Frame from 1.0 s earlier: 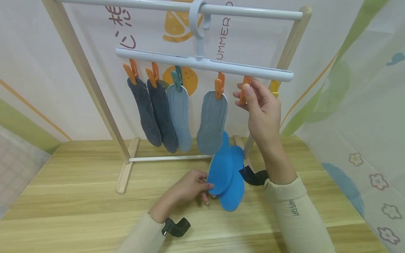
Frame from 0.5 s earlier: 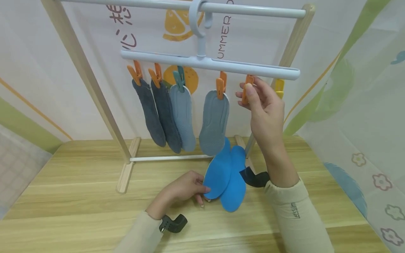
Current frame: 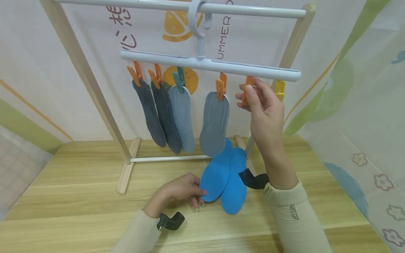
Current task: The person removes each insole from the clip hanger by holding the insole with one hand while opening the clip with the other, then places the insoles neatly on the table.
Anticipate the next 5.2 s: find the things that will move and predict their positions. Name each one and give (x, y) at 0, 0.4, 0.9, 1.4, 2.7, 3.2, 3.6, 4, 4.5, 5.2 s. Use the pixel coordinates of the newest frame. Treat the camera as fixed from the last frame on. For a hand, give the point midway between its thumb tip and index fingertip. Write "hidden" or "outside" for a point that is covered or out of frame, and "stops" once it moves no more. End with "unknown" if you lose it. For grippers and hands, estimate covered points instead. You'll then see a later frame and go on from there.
light gray insole: (215, 124) (215, 124) (215, 124) (215, 124) (215, 124) (215, 124) (215, 124) (215, 124) (224, 123) (229, 127)
left hand: (202, 197) (201, 198) (201, 199) (201, 199) (198, 200) (203, 177) (206, 159) (209, 152) (211, 153) (213, 160)
right hand: (245, 82) (245, 85) (250, 82) (250, 81) (253, 85) (252, 87) (251, 88) (252, 91) (251, 94) (249, 96)

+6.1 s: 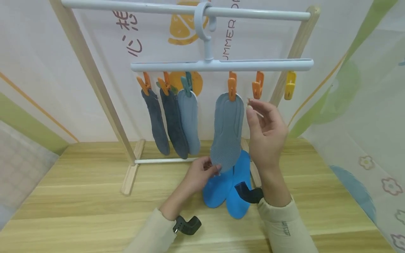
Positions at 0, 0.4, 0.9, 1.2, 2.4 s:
right hand: (247, 105) (238, 100) (230, 85) (230, 81) (226, 78)

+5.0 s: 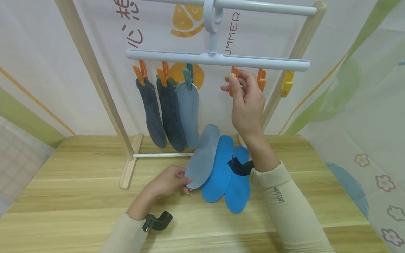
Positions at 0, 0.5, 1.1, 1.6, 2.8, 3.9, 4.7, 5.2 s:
light gray insole: (203, 157) (202, 161) (200, 164) (199, 164) (207, 174) stops
light gray insole: (188, 115) (188, 115) (188, 115) (188, 115) (188, 115) (191, 115) (197, 122) (202, 125)
left hand: (188, 181) (187, 184) (184, 190) (183, 188) (191, 158) (189, 147) (198, 156) (204, 159)

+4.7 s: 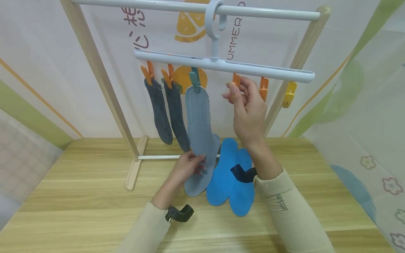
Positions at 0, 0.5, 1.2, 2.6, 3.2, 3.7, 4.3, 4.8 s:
left hand: (201, 157) (206, 160) (206, 164) (205, 166) (204, 166) (203, 166) (201, 166) (198, 169)
right hand: (229, 82) (229, 82) (227, 87) (201, 90) (194, 80) (192, 75) (193, 74) (192, 72)

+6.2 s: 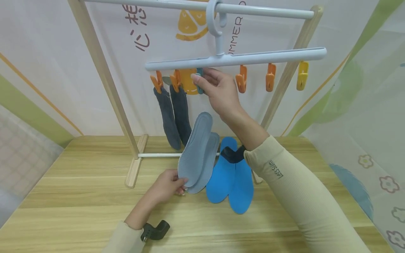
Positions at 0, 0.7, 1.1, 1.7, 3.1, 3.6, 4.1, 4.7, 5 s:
light gray insole: (196, 150) (192, 152) (193, 154) (193, 162) (193, 166) stops
dark gray insole: (167, 117) (167, 117) (167, 117) (167, 117) (167, 117) (167, 117) (167, 117) (167, 117) (159, 122)
left hand: (184, 181) (177, 180) (181, 182) (186, 190) (181, 189) (187, 171) (189, 155) (184, 148) (179, 148)

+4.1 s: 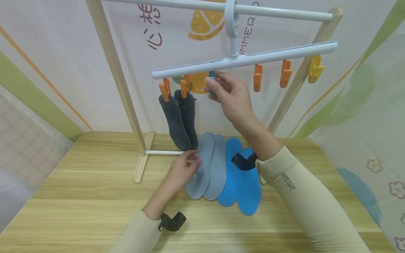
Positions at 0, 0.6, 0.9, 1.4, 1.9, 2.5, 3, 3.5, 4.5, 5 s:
dark gray insole: (188, 119) (188, 119) (188, 119) (188, 119) (186, 120) (186, 120) (186, 121) (185, 128) (186, 135) (185, 140)
dark gray insole: (175, 122) (175, 122) (168, 120) (165, 117) (165, 115) (164, 115) (164, 122) stops
left hand: (196, 155) (191, 149) (186, 148) (179, 142) (179, 137) (182, 136) (180, 142) (174, 151) (179, 162) (180, 163)
right hand: (205, 77) (205, 77) (205, 77) (205, 77) (205, 76) (205, 77) (205, 77) (205, 77) (208, 102) (188, 97)

